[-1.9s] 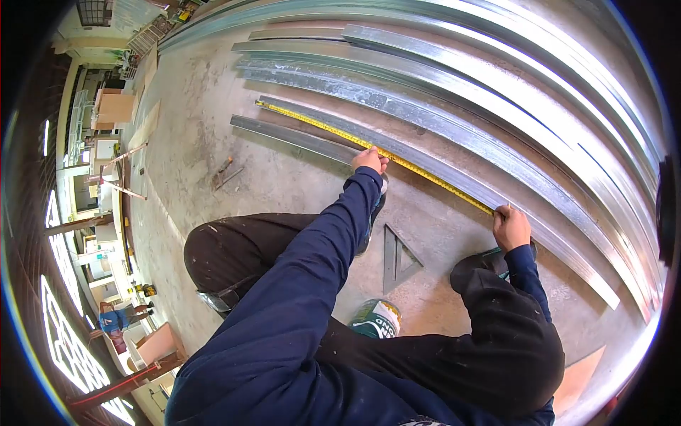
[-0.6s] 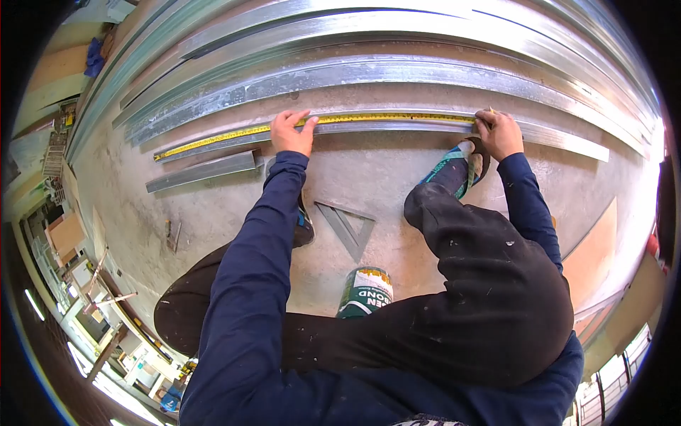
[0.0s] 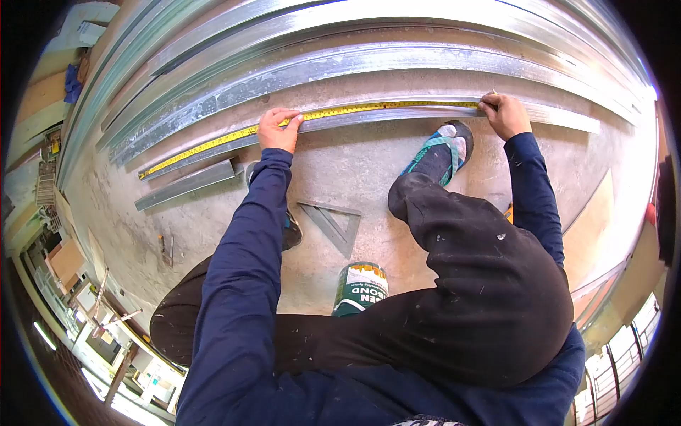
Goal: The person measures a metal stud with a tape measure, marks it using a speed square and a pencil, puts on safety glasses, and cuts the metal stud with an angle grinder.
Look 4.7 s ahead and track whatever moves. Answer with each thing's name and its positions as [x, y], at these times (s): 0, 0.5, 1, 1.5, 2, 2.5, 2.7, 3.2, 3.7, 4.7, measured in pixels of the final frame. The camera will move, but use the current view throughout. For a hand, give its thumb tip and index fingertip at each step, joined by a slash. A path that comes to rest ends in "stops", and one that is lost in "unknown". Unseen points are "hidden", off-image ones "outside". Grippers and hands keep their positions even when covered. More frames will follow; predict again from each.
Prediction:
yellow and black tape measure: [346, 110] [327, 114] [329, 114] [327, 113] [323, 114] stops
short yellow pencil: [495, 94] [498, 92] [500, 94] hidden hidden hidden hidden [322, 116] stops
left hand: [298, 117]/[294, 113] [275, 124]/[273, 121] [280, 122]/[277, 118] [306, 116]/[295, 112] [309, 114]/[300, 111] stops
right hand: [483, 105]/[482, 101] [484, 104]/[486, 102] [485, 104]/[487, 102] [482, 116]/[483, 107] [443, 112]/[432, 105] [339, 133]/[333, 129] [324, 125]/[322, 120] [322, 121]/[325, 117] stops

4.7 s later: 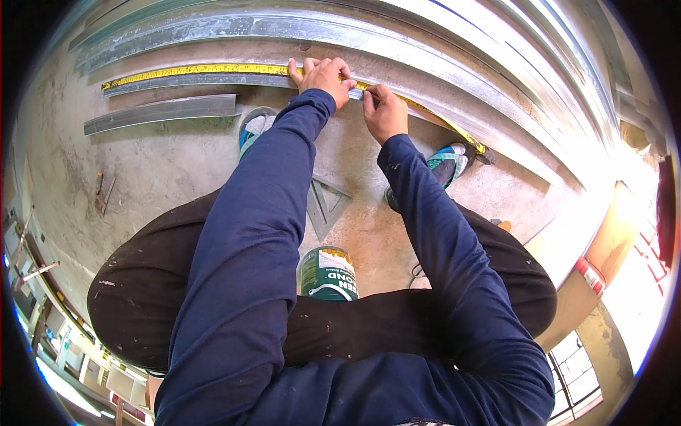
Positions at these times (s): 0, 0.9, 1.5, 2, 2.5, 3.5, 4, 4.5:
yellow and black tape measure: [361, 86] [367, 89] [374, 91] [373, 91] [372, 94] [402, 228] [413, 206] [431, 190]
gray triangular speed square: [327, 203] [327, 203] [327, 203] [327, 203] [327, 203] [327, 203] [328, 202] [341, 107]
left hand: [352, 83]/[345, 77] [334, 84]/[341, 68] [322, 83]/[334, 64] [326, 79]/[333, 71] [322, 72]/[317, 66] [376, 174]/[389, 165] [325, 177]/[333, 169] [332, 68]/[334, 64]
right hand: [366, 93]/[369, 93] [455, 138]/[475, 131] [472, 146]/[490, 141] [477, 145]/[487, 140] [487, 149]/[493, 142] [384, 191]/[403, 187] [403, 183]/[415, 172] [386, 135]/[389, 126]

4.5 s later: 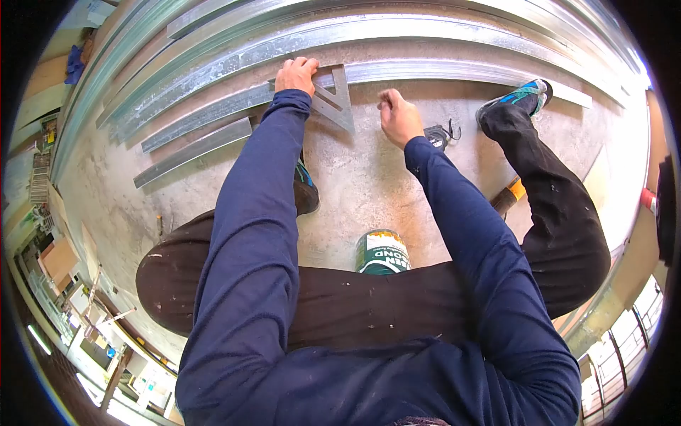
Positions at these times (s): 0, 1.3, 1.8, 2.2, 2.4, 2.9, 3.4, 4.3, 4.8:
gray triangular speed square: [333, 96] [334, 96] [334, 96] [335, 96] [337, 96] [334, 96] [327, 103] [339, 114] [333, 67]
short yellow pencil: hidden [354, 85] [353, 73] [351, 69] [353, 87] [384, 54] [383, 55] [387, 71] [386, 72]
medium-length galvanized metal stud: [367, 71] [367, 71] [367, 71] [367, 71] [367, 71] [362, 71] [362, 71] [368, 88] [369, 88]
left hand: [313, 67]/[315, 64] [321, 69]/[318, 66] [322, 72]/[318, 70] [322, 71]/[318, 67] [322, 72]/[317, 68] [314, 69]/[315, 66] [308, 76]/[315, 72] [322, 87]/[322, 85] [332, 110]/[329, 105]
right hand: [382, 105]/[382, 96] [351, 87]/[354, 84] [350, 77]/[353, 75] [350, 71]/[352, 69] [355, 85]/[355, 83] [387, 70]/[385, 59] [386, 77]/[383, 57] [395, 99]/[385, 75] [394, 98]/[385, 73]

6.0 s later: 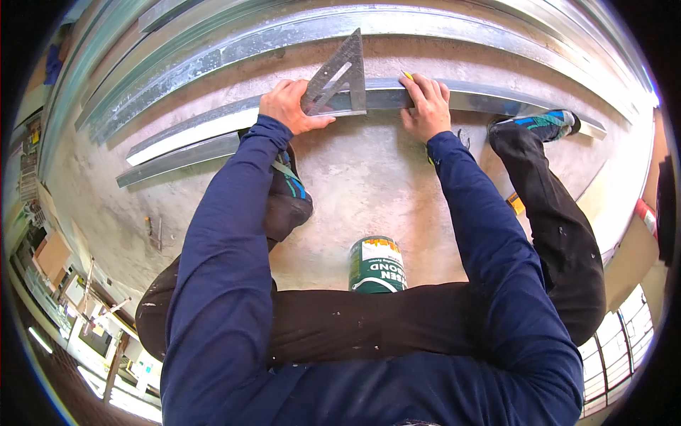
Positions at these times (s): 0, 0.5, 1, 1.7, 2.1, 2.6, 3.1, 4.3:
short yellow pencil: [408, 76] [377, 98] [370, 102] [369, 103] [369, 102] [369, 105] [372, 107] hidden
left hand: [328, 116]/[309, 84] [330, 119]/[311, 83] [332, 119]/[305, 92] [332, 120]/[303, 88] [333, 119]/[303, 91] [331, 120]/[303, 92] [332, 120]/[302, 93] [323, 113]/[299, 74]
right hand: [410, 105]/[403, 79] [376, 113]/[373, 95] [366, 109]/[369, 96] [366, 108]/[369, 96] [366, 110]/[369, 98] [367, 115]/[368, 105] [371, 116]/[373, 107] [394, 93]/[401, 67]

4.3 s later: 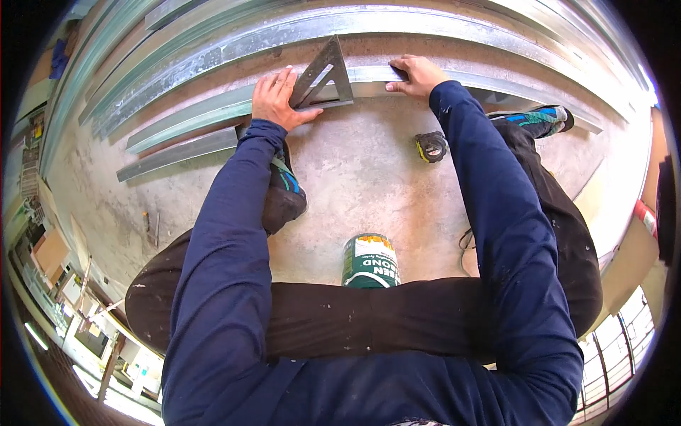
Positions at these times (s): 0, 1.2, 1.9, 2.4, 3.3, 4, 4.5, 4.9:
short yellow pencil: hidden [388, 59] [389, 59] [388, 58] [387, 58] [378, 69] [371, 78] [359, 88]

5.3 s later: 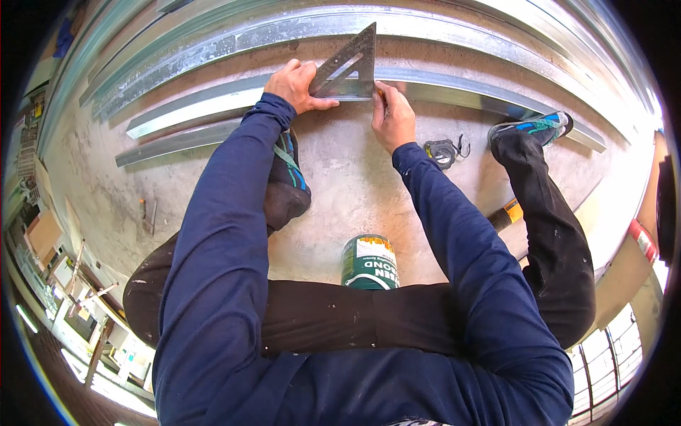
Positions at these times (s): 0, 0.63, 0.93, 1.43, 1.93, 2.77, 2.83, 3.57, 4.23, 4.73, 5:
short yellow pencil: [379, 91] [377, 92] [378, 97] [378, 106] [412, 60] [404, 65] [405, 65] [406, 68] [405, 66] [378, 96] [378, 97]
right hand: [376, 98]/[378, 85] [376, 101]/[377, 89] [377, 105]/[379, 95] [379, 114]/[378, 103] [406, 90]/[410, 64] [395, 98]/[402, 69] [395, 101]/[402, 70] [395, 103]/[402, 70] [394, 90]/[399, 67] [373, 103]/[377, 88] [374, 104]/[379, 91]

